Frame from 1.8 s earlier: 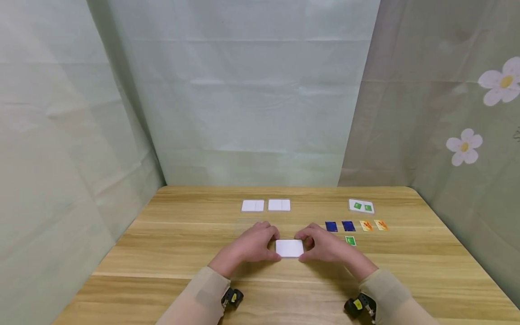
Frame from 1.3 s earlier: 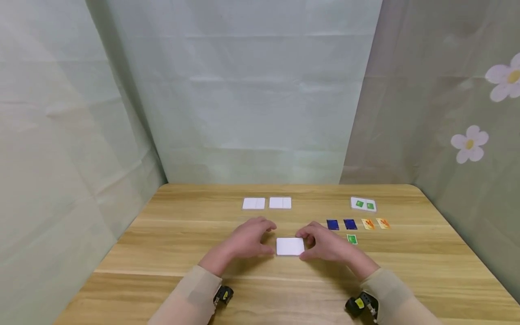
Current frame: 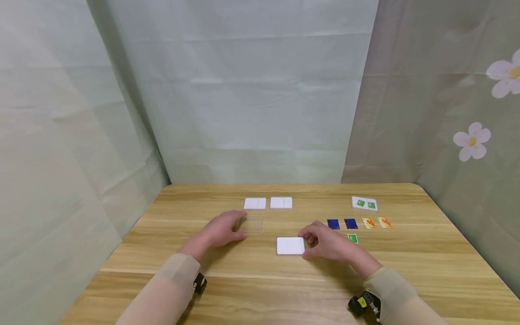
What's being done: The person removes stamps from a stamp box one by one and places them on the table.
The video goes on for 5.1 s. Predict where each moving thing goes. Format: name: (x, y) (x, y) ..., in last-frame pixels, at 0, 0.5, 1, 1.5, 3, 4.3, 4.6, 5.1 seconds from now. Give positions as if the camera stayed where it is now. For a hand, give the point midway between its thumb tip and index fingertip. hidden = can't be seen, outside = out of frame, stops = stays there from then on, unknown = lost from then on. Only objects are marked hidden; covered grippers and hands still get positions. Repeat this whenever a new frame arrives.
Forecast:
clear plastic box lid: (251, 224) (252, 225) (254, 225) (266, 227) (289, 242) stops

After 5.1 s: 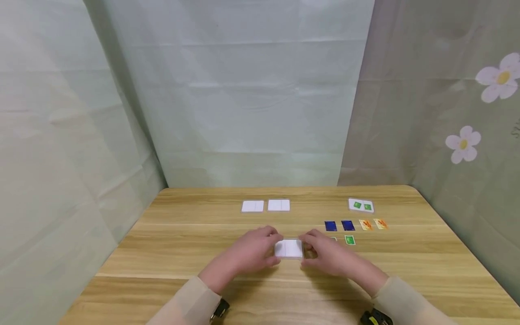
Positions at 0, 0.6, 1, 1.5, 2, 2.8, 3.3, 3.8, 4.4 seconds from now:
white stamp box base: (288, 248) (289, 249) (288, 248) (283, 244) (272, 237) (253, 230) (249, 227) (249, 227) (245, 224)
clear plastic box lid: (288, 247) (289, 248) (288, 247) (283, 243) (272, 236) (253, 229) (249, 226) (249, 226) (245, 223)
left hand: (273, 251) (276, 267) (275, 271) (270, 267) (259, 258) (241, 245) (236, 243) (237, 243) (258, 240)
right hand: (290, 253) (292, 271) (291, 272) (285, 268) (272, 260) (252, 250) (247, 249) (248, 249) (273, 244)

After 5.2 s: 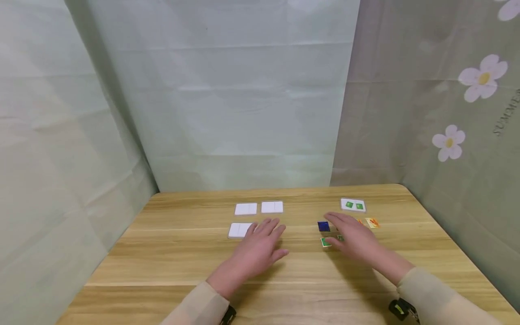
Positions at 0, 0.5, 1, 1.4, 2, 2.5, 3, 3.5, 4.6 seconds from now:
white stamp box base: (353, 206) (353, 206) (353, 206) (353, 206) (354, 205) (354, 205) (352, 206) (351, 205) (308, 224)
clear plastic box lid: (353, 205) (353, 205) (353, 205) (353, 205) (354, 204) (354, 204) (352, 205) (351, 205) (308, 223)
green stamp: (359, 207) (359, 207) (359, 207) (359, 207) (360, 206) (360, 206) (359, 208) (358, 208) (316, 226)
left hand: (277, 240) (289, 235) (300, 230) (305, 226) (308, 220) unknown
right hand: (317, 228) (337, 219) (349, 211) (350, 205) (348, 203) (348, 205) (346, 206) (344, 206) (304, 223)

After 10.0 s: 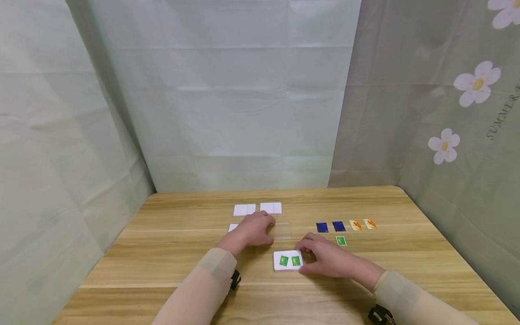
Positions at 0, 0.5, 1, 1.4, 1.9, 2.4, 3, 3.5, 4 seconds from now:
left hand: (264, 233) (267, 230) (269, 235) (270, 245) (273, 259) (272, 265) stops

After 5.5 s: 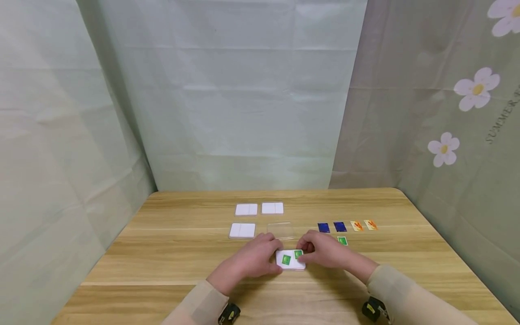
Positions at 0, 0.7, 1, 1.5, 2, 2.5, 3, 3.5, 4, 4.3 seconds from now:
green stamp: (298, 255) (299, 253) (301, 250) (315, 243) (337, 238) (353, 235) (359, 237) stops
right hand: (290, 258) (292, 252) (295, 250) (309, 243) (329, 239) (345, 235) (351, 235) stops

